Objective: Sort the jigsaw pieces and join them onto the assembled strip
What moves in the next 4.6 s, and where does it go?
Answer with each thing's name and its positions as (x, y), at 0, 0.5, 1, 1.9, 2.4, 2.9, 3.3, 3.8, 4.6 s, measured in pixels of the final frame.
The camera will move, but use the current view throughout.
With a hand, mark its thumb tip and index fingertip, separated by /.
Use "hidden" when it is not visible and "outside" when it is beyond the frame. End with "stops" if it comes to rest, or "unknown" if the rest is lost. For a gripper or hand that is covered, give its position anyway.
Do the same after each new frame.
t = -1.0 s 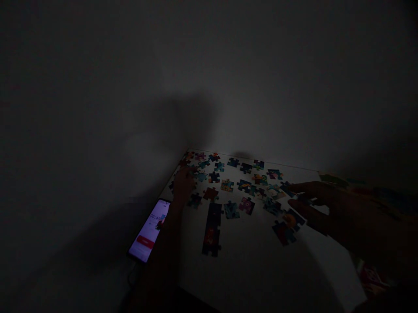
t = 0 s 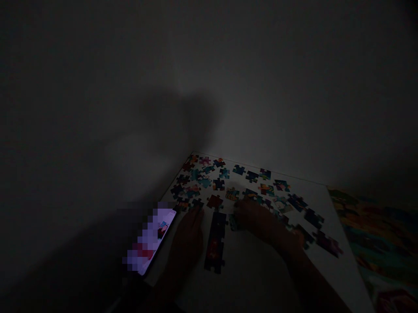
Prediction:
left hand: (195, 228)/(204, 211) (196, 226)/(203, 211) (198, 224)/(204, 210) (200, 224)/(205, 211) (200, 223)/(205, 211) (199, 223)/(205, 211) (205, 224)/(203, 211) (199, 226)/(208, 208) (201, 223)/(205, 209)
right hand: (238, 212)/(234, 210) (232, 202)/(230, 201) (233, 202)/(230, 203) (237, 199)/(233, 200) (268, 189)/(263, 190) (279, 193)/(273, 192) (280, 198)/(273, 195) (284, 204)/(275, 198) (285, 204)/(277, 198)

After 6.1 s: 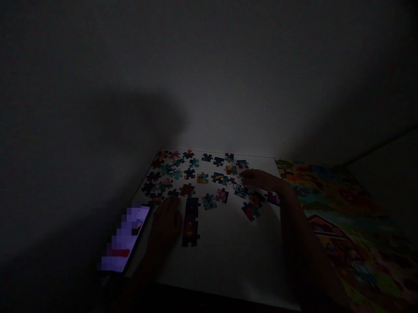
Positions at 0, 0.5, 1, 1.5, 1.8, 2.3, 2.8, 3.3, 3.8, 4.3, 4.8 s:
right hand: (240, 180)/(237, 176) (246, 178)/(243, 176) (249, 178)/(245, 178) (248, 188)/(246, 186) (248, 188)/(246, 186) (247, 196)/(244, 189) (243, 197)/(242, 187) (249, 186)/(242, 186) stops

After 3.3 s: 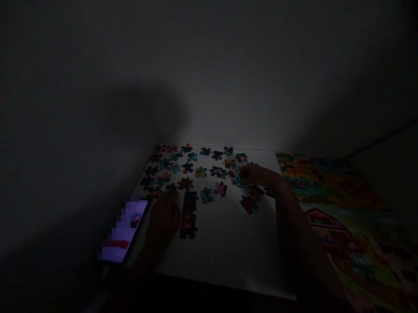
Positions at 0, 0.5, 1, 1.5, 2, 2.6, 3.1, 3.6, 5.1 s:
left hand: (175, 205)/(177, 193) (175, 205)/(178, 194) (175, 205)/(177, 194) (176, 205)/(177, 193) (177, 208)/(180, 197) (181, 216)/(191, 208) (181, 216)/(191, 206) (187, 216)/(192, 206) (180, 213)/(189, 202)

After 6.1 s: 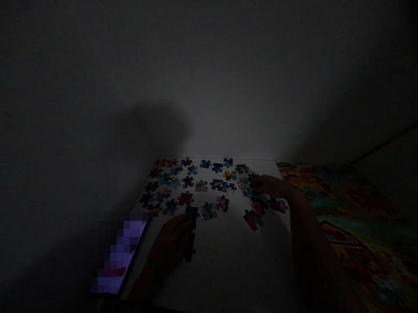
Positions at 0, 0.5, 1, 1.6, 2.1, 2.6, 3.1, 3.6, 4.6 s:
right hand: (255, 189)/(250, 191) (256, 192)/(248, 190) (254, 193)/(246, 189) (254, 192)/(247, 189) (244, 188)/(243, 181) (212, 185)/(210, 182) (191, 189)/(189, 182) (193, 189)/(192, 184) (195, 172)/(195, 172)

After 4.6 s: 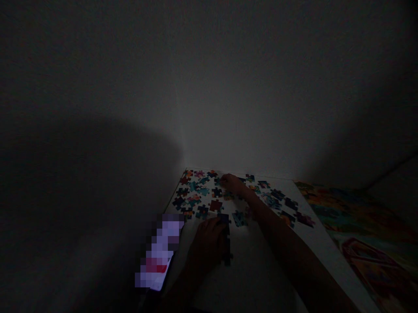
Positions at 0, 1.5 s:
teal-blue jigsaw piece: (224, 178) (256, 246)
right hand: (222, 182)/(220, 183) (263, 249)/(256, 245)

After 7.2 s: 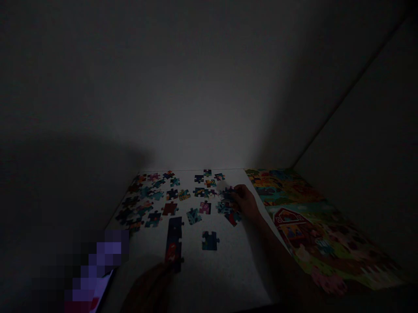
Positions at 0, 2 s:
purple and pink jigsaw piece: (228, 192) (213, 195)
right hand: (232, 193)/(234, 191) (215, 191)/(217, 193)

